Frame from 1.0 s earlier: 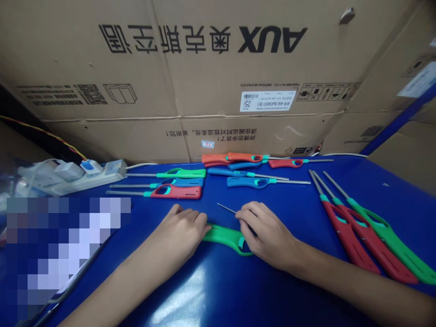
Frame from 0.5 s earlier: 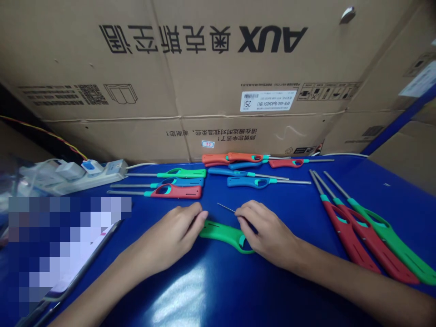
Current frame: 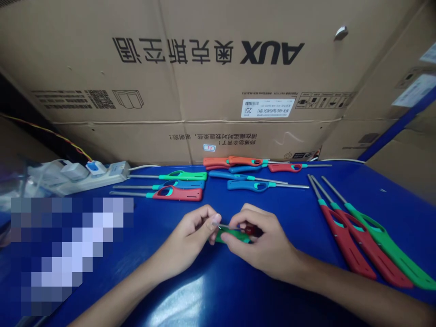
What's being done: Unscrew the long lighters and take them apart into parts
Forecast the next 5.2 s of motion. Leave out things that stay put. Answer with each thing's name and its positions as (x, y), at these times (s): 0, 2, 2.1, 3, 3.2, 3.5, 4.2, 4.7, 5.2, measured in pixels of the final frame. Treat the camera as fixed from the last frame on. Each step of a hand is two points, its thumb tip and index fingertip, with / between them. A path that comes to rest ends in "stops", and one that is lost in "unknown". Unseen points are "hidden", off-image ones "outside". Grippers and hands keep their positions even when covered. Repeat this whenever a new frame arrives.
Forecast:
green long lighter: (247, 239) (253, 240) (252, 238) (220, 222) (197, 233) (201, 240) (204, 234) (144, 175) (159, 180)
small purple-handled screwdriver: (242, 230) hidden (373, 174) (260, 190) (261, 192) (262, 192) (261, 196) (252, 224) (248, 236)
blue long lighter: (243, 176) (243, 176) (243, 176) (238, 178) (239, 179) (241, 179) (259, 191) (251, 217) (237, 226)
left hand: (223, 215)/(216, 233) (219, 246)/(220, 229) (218, 243)/(218, 230) (185, 236)/(188, 229) (175, 266)/(159, 261) (191, 283)/(193, 272) (212, 214)/(210, 207) (155, 174)/(147, 173) (204, 234)/(203, 218)

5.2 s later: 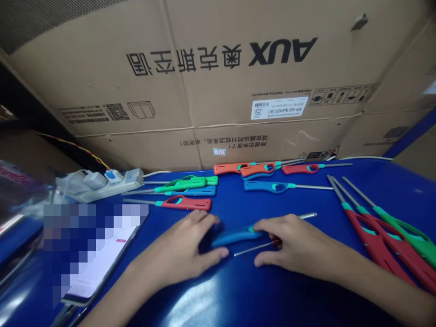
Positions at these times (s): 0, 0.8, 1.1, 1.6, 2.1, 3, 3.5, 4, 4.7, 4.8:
small purple-handled screwdriver: (267, 244) (250, 199) (251, 201) (235, 217) (230, 221) (233, 225) (232, 221) (230, 228) stops
left hand: (220, 242)/(218, 225) (236, 259)/(231, 238) (234, 253)/(231, 235) (237, 255)/(233, 236) (237, 257)/(232, 238) (235, 254)/(233, 235) (237, 255)/(235, 238) (232, 252)/(235, 237) (233, 253)/(235, 237) (233, 252)/(233, 241)
right hand: (257, 260)/(254, 238) (260, 209)/(254, 210) (250, 210)/(250, 195) (228, 227)/(229, 218) (227, 229)/(226, 221) (235, 232)/(225, 234) (220, 226)/(232, 227) (235, 237)/(224, 234) (232, 234)/(217, 234) (221, 233)/(221, 229)

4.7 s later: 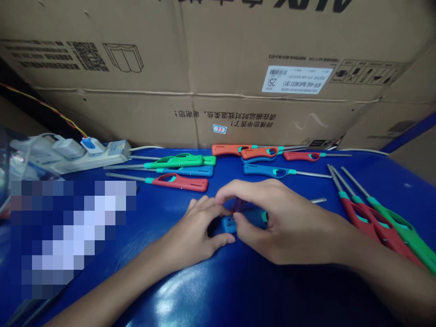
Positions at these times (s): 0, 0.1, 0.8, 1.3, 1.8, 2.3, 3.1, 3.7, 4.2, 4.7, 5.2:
right hand: (235, 217)/(218, 215) (223, 215)/(222, 211) (220, 214)/(223, 208) (240, 220)/(214, 215) (236, 203)/(212, 188) (227, 207)/(223, 196) (237, 206)/(212, 181) (232, 206)/(218, 181) (235, 204)/(226, 198) (231, 211)/(228, 205) (232, 211)/(228, 203)

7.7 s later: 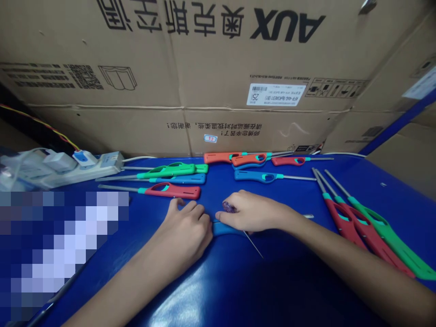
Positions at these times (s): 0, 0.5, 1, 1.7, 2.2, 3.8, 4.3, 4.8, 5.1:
small purple-handled screwdriver: (240, 226) (239, 225) (234, 232) (234, 238) (231, 241) (416, 191) (358, 188) (304, 186) (274, 185)
blue long lighter: (247, 223) (244, 224) (243, 230) (237, 229) (237, 229) (248, 229) (247, 228) (245, 225) (243, 222)
left hand: (210, 222)/(203, 231) (201, 228)/(204, 237) (202, 227)/(199, 236) (193, 228)/(199, 235) (200, 223)/(196, 230) (217, 231)/(225, 224) (217, 230)/(226, 223) (217, 230)/(225, 222) (215, 225)/(223, 218)
right hand: (220, 215)/(236, 224) (222, 216)/(234, 226) (219, 224)/(229, 233) (217, 228)/(227, 234) (216, 231)/(224, 238) (398, 170)/(398, 182) unknown

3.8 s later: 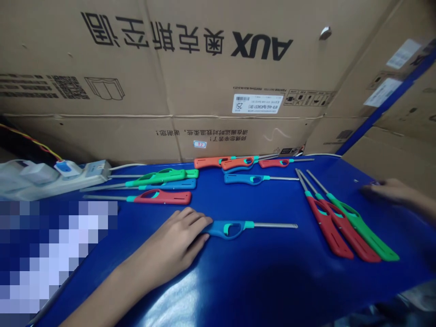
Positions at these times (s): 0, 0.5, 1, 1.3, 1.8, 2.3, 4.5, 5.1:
small purple-handled screwdriver: (378, 185) (332, 186) (287, 186) (260, 186) (264, 218) (253, 211) (214, 223) (209, 230)
blue long lighter: (234, 229) (233, 228) (232, 225) (229, 223) (223, 213) (220, 205) hidden (146, 191)
blue long lighter: (255, 179) (255, 179) (255, 179) (255, 180) (237, 218) (234, 220) (219, 204) (219, 204)
left hand: (206, 234)/(214, 227) (206, 233)/(215, 226) (206, 233)/(214, 225) (204, 229)/(212, 221) (203, 229)/(203, 219) (210, 249)/(207, 233) unknown

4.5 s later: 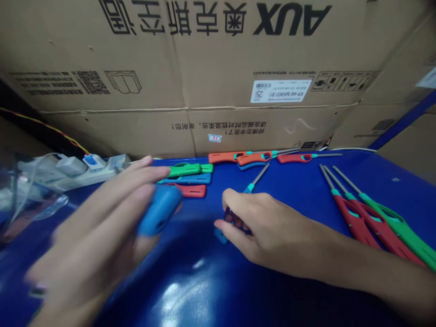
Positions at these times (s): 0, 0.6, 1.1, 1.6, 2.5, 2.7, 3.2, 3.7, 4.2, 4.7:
small purple-handled screwdriver: (237, 221) (232, 228) (229, 215) (223, 216) hidden hidden hidden hidden (223, 225) (222, 221)
blue long lighter: (241, 200) (241, 200) (241, 200) (237, 210) (229, 228) (227, 228) (229, 227) (230, 227) (231, 227) (234, 227)
right hand: (224, 225)/(233, 228) (234, 234)/(230, 241) (218, 220)/(215, 212) (218, 225)/(215, 220) (221, 232)/(206, 234) (204, 229)/(213, 224) (216, 213)/(218, 217) (225, 220)/(221, 225) (226, 228)/(210, 227) (217, 224)/(219, 223)

